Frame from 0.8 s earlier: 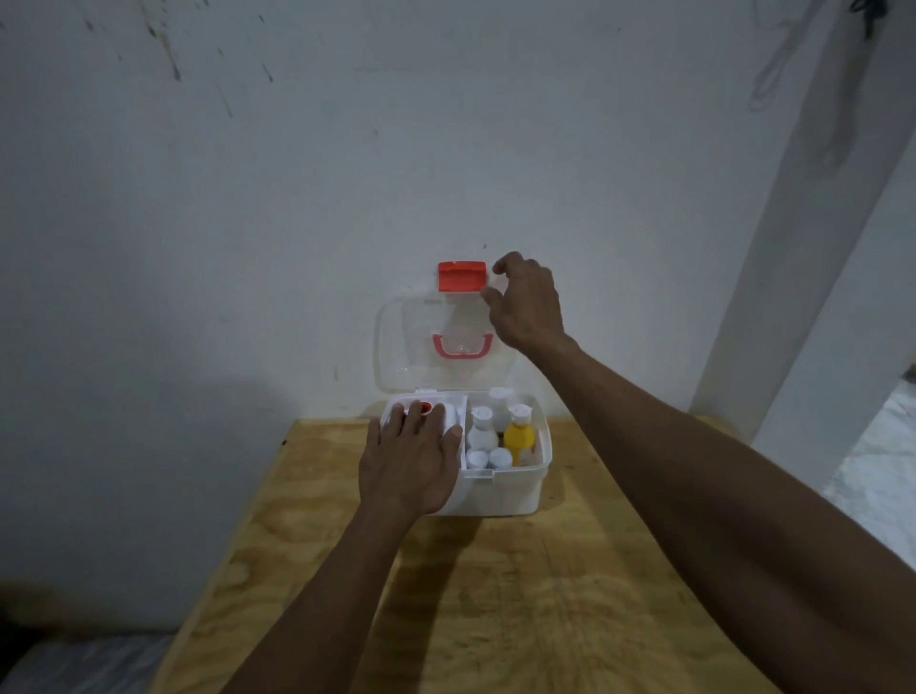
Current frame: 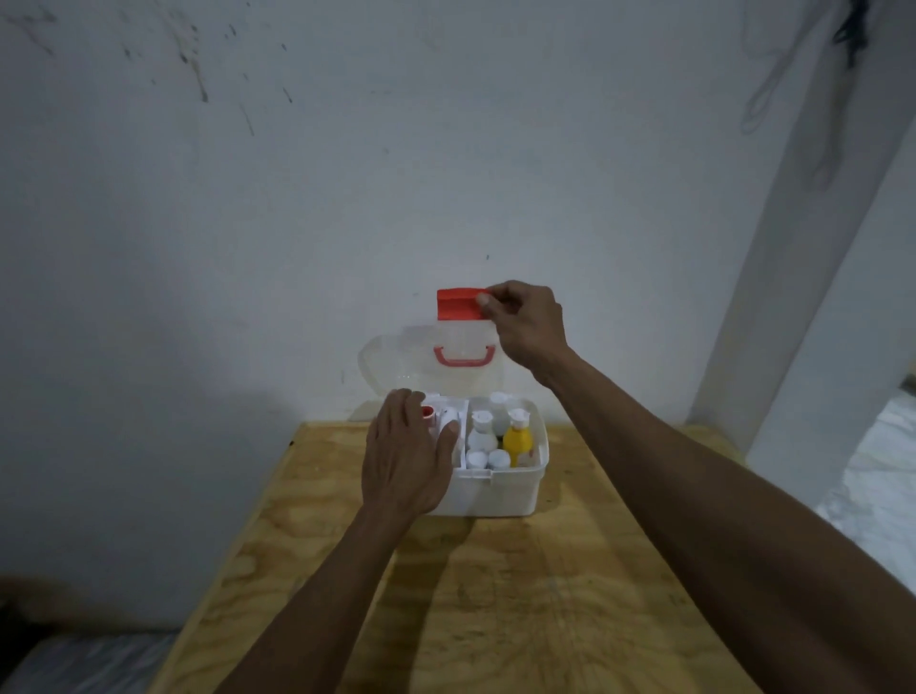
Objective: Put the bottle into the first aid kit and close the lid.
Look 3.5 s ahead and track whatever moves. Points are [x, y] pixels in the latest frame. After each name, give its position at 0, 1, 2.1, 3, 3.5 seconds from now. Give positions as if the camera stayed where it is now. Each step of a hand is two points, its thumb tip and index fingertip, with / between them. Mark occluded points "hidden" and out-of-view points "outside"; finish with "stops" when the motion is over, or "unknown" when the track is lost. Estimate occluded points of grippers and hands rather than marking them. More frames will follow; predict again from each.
white first aid kit with clear lid and red latch: [467, 432] [463, 466] [462, 460] [464, 427] [464, 427]
left hand: [451, 423]/[423, 400] [431, 446]/[421, 416] [450, 470]/[432, 417] [449, 424]/[435, 386] [451, 427]/[433, 390]
right hand: [481, 294]/[480, 294] [478, 469]/[482, 437] [472, 460]/[498, 406] [477, 420]/[497, 379] [474, 421]/[495, 379]

